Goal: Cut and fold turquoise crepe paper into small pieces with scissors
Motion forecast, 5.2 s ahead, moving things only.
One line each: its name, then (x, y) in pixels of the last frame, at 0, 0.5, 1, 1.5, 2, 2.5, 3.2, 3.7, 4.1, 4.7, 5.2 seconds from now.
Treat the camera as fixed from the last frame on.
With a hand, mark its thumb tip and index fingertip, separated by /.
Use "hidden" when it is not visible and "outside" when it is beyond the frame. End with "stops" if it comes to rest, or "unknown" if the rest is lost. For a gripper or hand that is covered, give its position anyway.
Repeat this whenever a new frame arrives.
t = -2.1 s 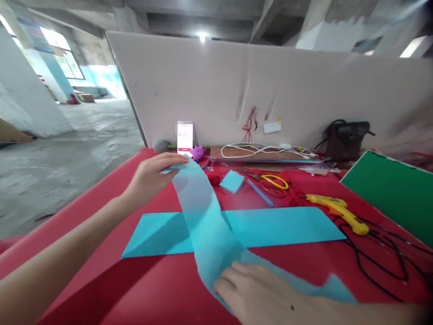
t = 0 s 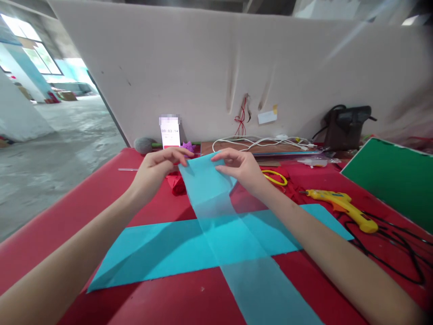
thin turquoise crepe paper strip: (227, 230) (222, 232) (216, 227) (218, 223) (219, 223) (211, 228) (207, 227) (207, 228) (210, 227) (219, 218) (218, 212)
left hand: (177, 164)/(188, 167) (183, 163)/(177, 166) (179, 160)/(175, 162) (184, 166)/(178, 168) (176, 152)/(177, 159) (195, 174)/(174, 192) (192, 173)/(189, 185) (198, 176)/(194, 189) (194, 173)/(194, 184) (203, 168)/(211, 176) (206, 170)/(196, 184)
right hand: (218, 169)/(214, 162) (224, 148)/(214, 152) (206, 182)/(200, 181) (204, 182)/(204, 187) (213, 181)/(210, 188) (193, 167)/(195, 177) (221, 139)/(225, 157) (204, 164)/(223, 174) (205, 169)/(210, 179) (214, 127)/(218, 140) (217, 119)/(221, 137)

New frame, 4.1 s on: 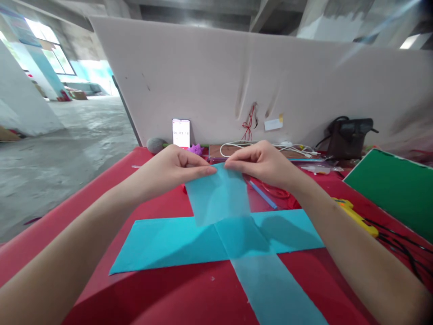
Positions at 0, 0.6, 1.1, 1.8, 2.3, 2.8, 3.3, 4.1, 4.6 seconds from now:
thin turquoise crepe paper strip: (229, 217) (233, 212) (232, 207) (229, 209) (227, 207) (225, 207) (223, 220) (242, 221) (260, 211)
left hand: (215, 170)/(213, 180) (221, 167)/(225, 175) (222, 169)/(212, 181) (205, 149)/(207, 157) (211, 165)/(212, 162) (207, 161)/(209, 160) (204, 159)/(207, 156) (191, 165)/(199, 165) (222, 182)/(221, 185)
right hand: (227, 167)/(227, 177) (234, 132)/(235, 143) (235, 125)/(236, 141) (231, 161)/(236, 165) (233, 158)/(233, 161) (237, 159)/(229, 155) (239, 157)/(232, 153) (234, 162)/(229, 157) (231, 183)/(221, 162)

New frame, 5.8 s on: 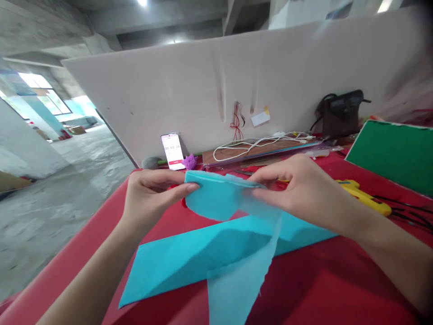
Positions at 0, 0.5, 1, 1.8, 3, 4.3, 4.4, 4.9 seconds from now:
thin turquoise crepe paper strip: (247, 209) (237, 220) (238, 222) (241, 209) (250, 221) (246, 225) (244, 225) (240, 222)
left hand: (194, 186)/(196, 184) (204, 182)/(199, 185) (207, 186)/(200, 190) (202, 175)/(209, 164) (206, 193)/(211, 166) (227, 216)/(232, 219) (226, 214)/(228, 219) (212, 217)/(198, 215)
right hand: (250, 190)/(244, 198) (240, 197)/(243, 200) (240, 203)/(245, 208) unknown

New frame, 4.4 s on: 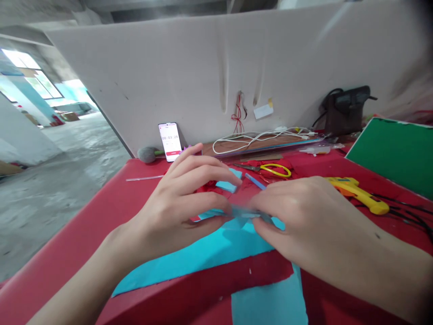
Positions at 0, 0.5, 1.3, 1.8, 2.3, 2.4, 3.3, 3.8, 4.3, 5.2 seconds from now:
thin turquoise crepe paper strip: (245, 218) (241, 215) (248, 213) (244, 203) (244, 201) (234, 207) (238, 223) (238, 210) (236, 196) (228, 178)
left hand: (226, 207)/(229, 211) (211, 209)/(197, 206) (193, 199)/(199, 194) (193, 197)/(200, 189) (188, 193)/(195, 185) (188, 183)/(193, 178) (210, 179)/(206, 187) (208, 181)/(207, 184) (195, 172)/(193, 175) (221, 186)/(230, 167)
right hand: (265, 206)/(259, 221) (264, 208)/(252, 210) (263, 197)/(260, 204) (267, 196)/(258, 198) (274, 198)/(266, 206) (265, 194)/(258, 202) (204, 173)/(214, 181) (214, 164)/(218, 175) (223, 155)/(222, 159) (208, 118)/(206, 126)

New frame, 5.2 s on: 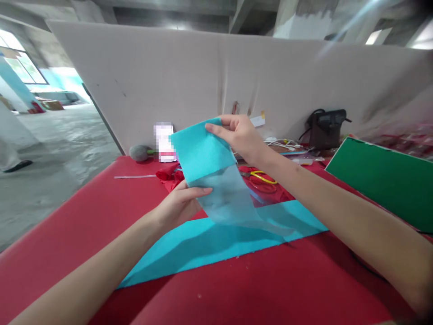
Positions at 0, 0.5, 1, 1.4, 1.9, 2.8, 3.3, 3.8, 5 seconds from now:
thin turquoise crepe paper strip: (220, 181) (228, 201) (236, 175) (216, 164) (232, 146) (232, 139) (220, 127) (214, 123) (242, 181)
left hand: (213, 188)/(222, 171) (236, 261)/(243, 238) (192, 233)/(191, 234) (218, 174)/(220, 157) (222, 168)/(219, 168) (237, 156)/(225, 154) (228, 159)/(222, 170) (211, 155)/(209, 164) (205, 158)/(217, 152)
right hand: (206, 125)/(203, 132) (218, 129)/(219, 135) (233, 149)/(231, 153) (223, 168)/(218, 171) (237, 105)/(232, 125) (240, 75)/(229, 100) (247, 57)/(231, 77) (253, 139)/(240, 142) (272, 146)/(258, 158)

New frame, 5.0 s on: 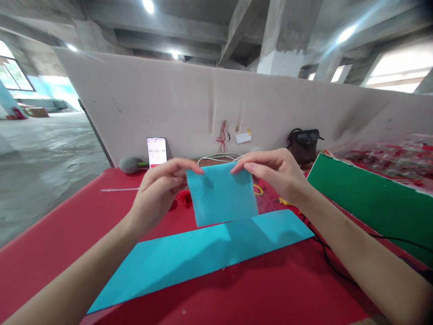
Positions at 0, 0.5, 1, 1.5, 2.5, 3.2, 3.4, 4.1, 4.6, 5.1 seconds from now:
thin turquoise crepe paper strip: (222, 194) (218, 182) (222, 231) (219, 242) (221, 253) (205, 218) (209, 217) (214, 208) (215, 254) (221, 264)
left hand: (192, 175)/(202, 170) (218, 194)/(218, 196) (226, 224)/(227, 231) (223, 228)/(226, 236) (227, 235)/(228, 248) (208, 204)/(210, 210) (208, 204)/(210, 210) (204, 204)/(203, 211) (199, 201)/(189, 217) (203, 208)/(198, 217)
right hand: (246, 166)/(236, 175) (243, 153)/(232, 160) (219, 176)/(223, 191) (219, 186)/(230, 199) (219, 169)/(233, 189) (225, 195)/(228, 206) (225, 209)/(222, 211) (231, 204)/(228, 201) (232, 238)/(215, 224) (234, 250)/(220, 245)

